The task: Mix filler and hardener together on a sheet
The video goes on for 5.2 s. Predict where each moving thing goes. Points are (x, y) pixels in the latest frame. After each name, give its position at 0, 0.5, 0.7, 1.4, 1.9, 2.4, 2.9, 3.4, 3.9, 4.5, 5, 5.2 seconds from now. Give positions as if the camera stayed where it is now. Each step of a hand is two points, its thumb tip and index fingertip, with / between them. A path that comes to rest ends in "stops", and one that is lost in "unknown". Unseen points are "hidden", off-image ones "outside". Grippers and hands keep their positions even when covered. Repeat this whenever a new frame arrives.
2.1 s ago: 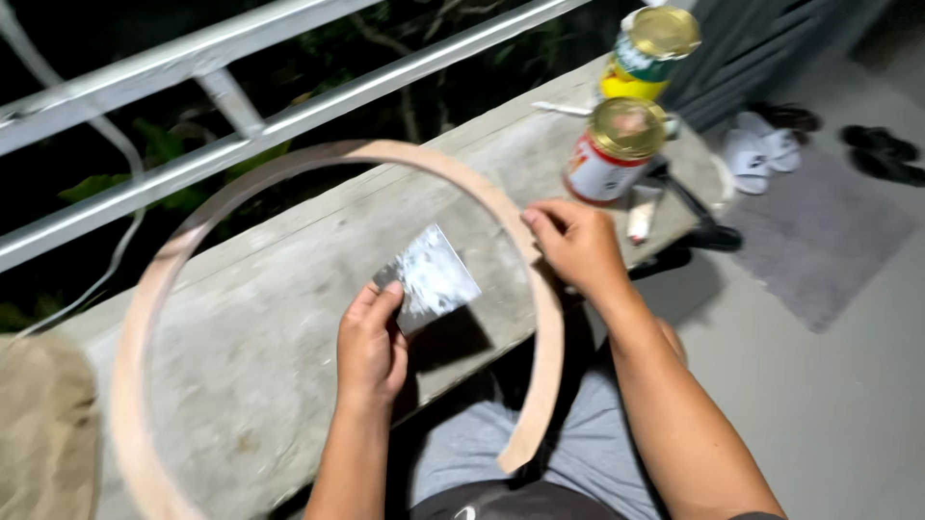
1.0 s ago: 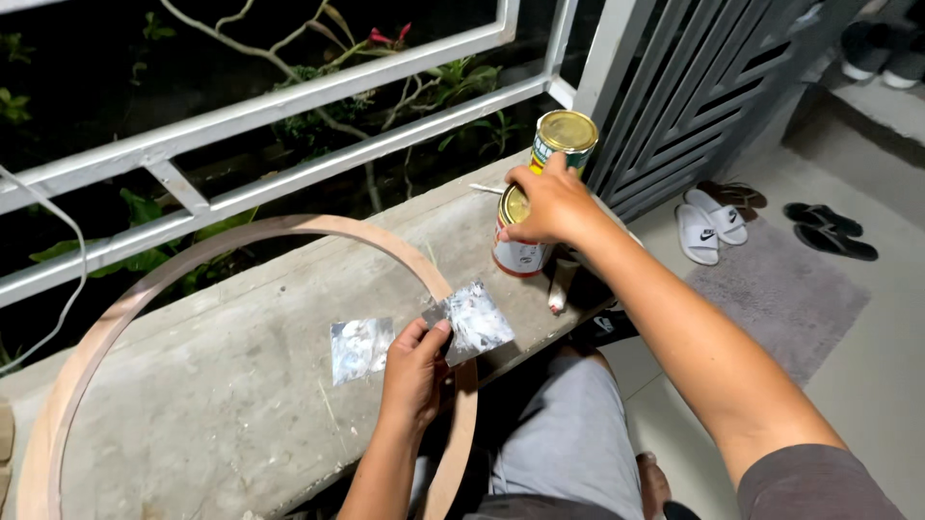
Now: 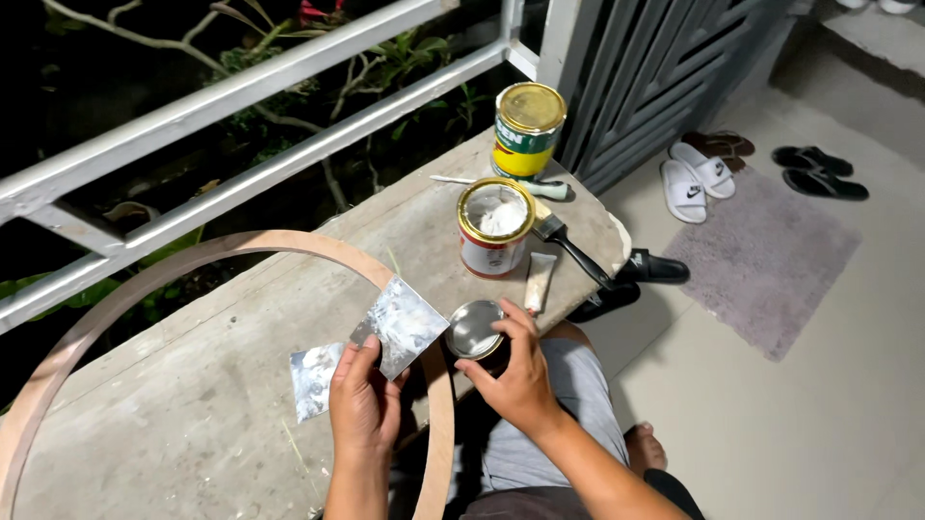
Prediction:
putty-smeared metal mixing sheet: (400, 326) (408, 330) (426, 327) (429, 315) (407, 313) (414, 322) (415, 318) (427, 302) (422, 283) (455, 252) (451, 270) (446, 274)
screwdriver with pale green handle: (517, 185) (517, 185) (517, 185) (548, 165) (654, 186) (554, 202) (557, 200) (555, 197) (607, 200) (647, 208) (587, 242) (585, 253)
left hand: (376, 340)/(369, 332) (382, 341)/(377, 346) (401, 335)/(398, 334) (399, 324)/(393, 324) (378, 325)/(374, 324) (384, 333)/(379, 329) (385, 329)/(380, 328) (401, 314)/(396, 311) (409, 287)/(407, 282) (433, 253)/(440, 259) (435, 269)/(438, 269) (431, 272)/(435, 275)
right hand: (458, 363)/(494, 327) (575, 282)/(568, 277) (573, 221)/(566, 206) (588, 192)/(583, 168) (719, 198)/(748, 180) (578, 209)/(593, 164) (561, 198)/(579, 187) (575, 185)/(591, 185) (658, 186)/(664, 193) (720, 188)/(704, 200) (641, 228)/(631, 229) (631, 248)/(636, 236)

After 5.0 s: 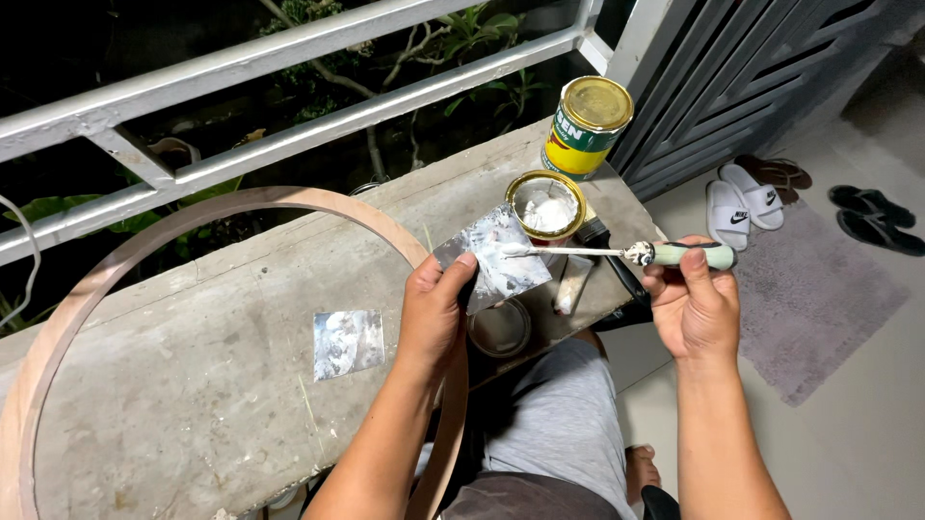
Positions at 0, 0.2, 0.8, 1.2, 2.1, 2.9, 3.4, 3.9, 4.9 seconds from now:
putty-smeared metal mixing sheet: (493, 259) (486, 262) (477, 264) (483, 269) (481, 276) (467, 276) (455, 281) (458, 280) (440, 289)
screwdriver with pale green handle: (633, 253) (628, 264) (615, 278) (621, 284) (614, 288) (684, 242) (676, 253) (656, 243) (595, 196)
left hand: (477, 255)/(479, 255) (472, 257)/(475, 261) (457, 262)/(466, 257) (464, 268)/(467, 270) (462, 272)/(465, 282) (445, 272)/(449, 271) (434, 278)/(438, 266) (438, 276)/(444, 262) (420, 287)/(423, 278)
right hand: (693, 248)/(682, 246) (679, 266)/(686, 254) (660, 306)/(685, 293) (671, 291)/(662, 275) (640, 309)/(642, 284) (723, 246)/(716, 263) (676, 289)/(698, 267) (663, 279)/(669, 258) (620, 214)/(629, 189)

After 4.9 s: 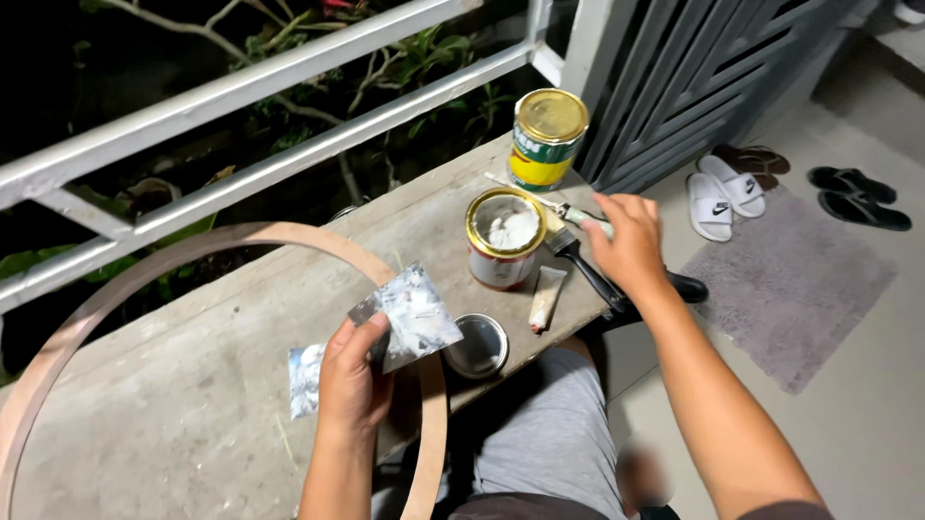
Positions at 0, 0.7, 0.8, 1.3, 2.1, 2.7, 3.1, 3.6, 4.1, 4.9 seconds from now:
putty-smeared metal mixing sheet: (406, 316) (402, 333) (402, 335) (397, 341) (389, 347) (313, 356) (354, 376) (421, 379) (436, 377) (432, 370)
gold lid of the red filler can: (476, 345) (476, 345) (476, 345) (499, 362) (519, 212) (501, 224) stops
screwdriver with pale green handle: (558, 207) (561, 225) stops
white hardener tube with red tip: (545, 299) (545, 299) (545, 299) (545, 299) (545, 299) (545, 299) (549, 298) (553, 309) (518, 316) (522, 327)
left hand: (385, 317)/(388, 306) (379, 332)/(382, 326) (379, 335)/(382, 328) (372, 335)/(376, 329) (364, 342)/(367, 337) (288, 361)/(288, 347) (330, 377)/(332, 366) (401, 377)/(404, 374) (415, 375)/(419, 372) (412, 366)/(415, 364)
right hand: (586, 221)/(594, 197) (494, 386)/(492, 369) (489, 388)/(489, 365) (530, 370)/(522, 363) (544, 206)/(547, 189) (490, 232)/(478, 199) (536, 304)/(546, 288) (552, 326)/(564, 279) (526, 316)/(510, 293) (544, 311)/(522, 292)

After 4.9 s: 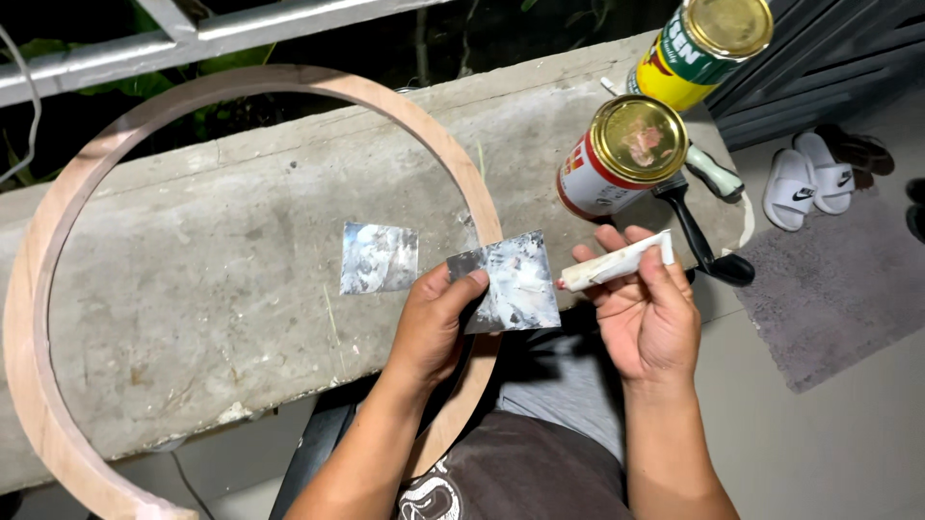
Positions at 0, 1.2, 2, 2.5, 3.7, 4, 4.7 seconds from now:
white hardener tube with red tip: (617, 263) (614, 259) (637, 262) (635, 262) (628, 256) (630, 252) (621, 257)
left hand: (484, 273)/(487, 272) (484, 270)/(483, 277) (490, 269)/(488, 275) (495, 265)/(495, 271) (492, 258)/(499, 270) (491, 256)/(491, 272) (486, 252)/(491, 267)
right hand: (652, 252)/(630, 226) (621, 259)/(614, 228) (634, 258)/(625, 233) (620, 264)/(623, 242) (598, 252)/(604, 234) (602, 247)/(613, 232) (585, 245)/(596, 236)

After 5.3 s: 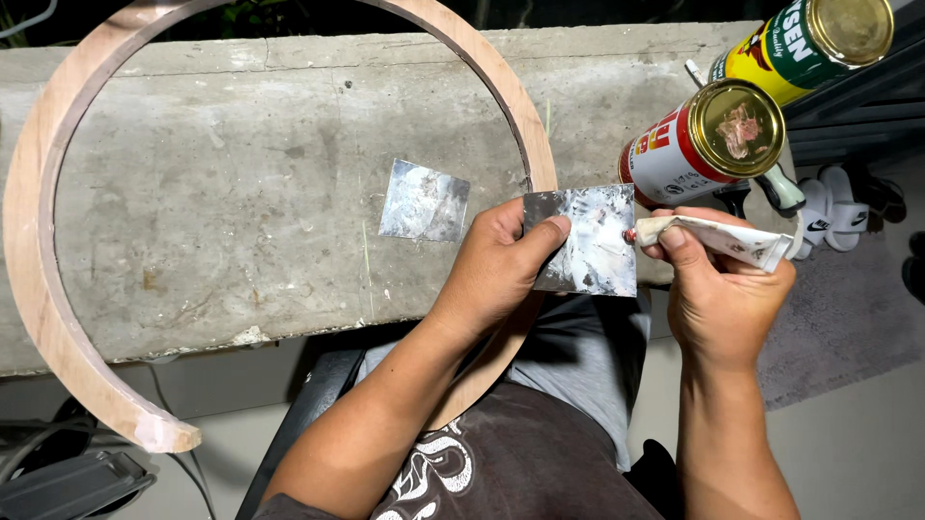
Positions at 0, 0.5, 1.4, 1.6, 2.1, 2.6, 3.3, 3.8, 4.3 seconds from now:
putty-smeared metal mixing sheet: (581, 240) (579, 239) (573, 243) (573, 242) (575, 245) (580, 248) (572, 244) (522, 229) (326, 214)
white hardener tube with red tip: (713, 238) (712, 238) (704, 249) (703, 248) (702, 252) (707, 255) (665, 242) (616, 217) (603, 220)
left hand: (563, 218)/(565, 236) (562, 218)/(565, 235) (556, 223)/(556, 234) (555, 224)/(558, 230) (559, 226)/(566, 227) (562, 229)/(575, 227) (553, 226)/(557, 216) (505, 214)/(507, 208) (303, 203)/(300, 189)
right hand: (668, 223)/(676, 215) (667, 222)/(678, 215) (664, 232)/(677, 223) (665, 233)/(677, 224) (663, 237)/(674, 225) (670, 239)/(683, 229) (654, 228)/(639, 226) (620, 228)/(644, 192) (506, 226)/(506, 229)

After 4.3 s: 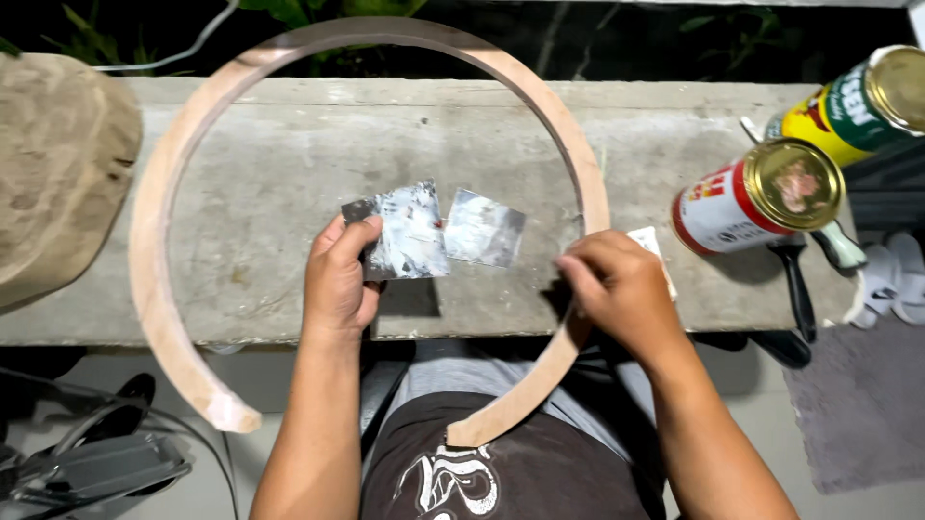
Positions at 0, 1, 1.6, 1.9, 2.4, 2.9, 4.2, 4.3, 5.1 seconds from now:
putty-smeared metal mixing sheet: (396, 233) (398, 269) (404, 271) (410, 265) (404, 274) (422, 279) (435, 286) (434, 288) (446, 294)
putty-smeared metal scraper: (484, 228) (477, 225) (543, 269) (537, 281) (523, 278) (530, 287) (507, 274) (502, 272) (499, 287)
left hand: (378, 221)/(377, 208) (377, 260)/(374, 246) (389, 263)/(388, 257) (391, 254)/(396, 250) (389, 257)/(389, 247) (409, 263)/(411, 256) (430, 272)/(434, 266) (430, 270)/(435, 266) (446, 280)/(453, 270)
right hand: (558, 258)/(559, 260) (489, 266)/(515, 208) (566, 260)/(565, 250) (550, 273)/(561, 264) (530, 271)/(547, 253) (541, 277)/(554, 254) (517, 270)/(518, 246) (507, 271)/(505, 246) (502, 285)/(497, 264)

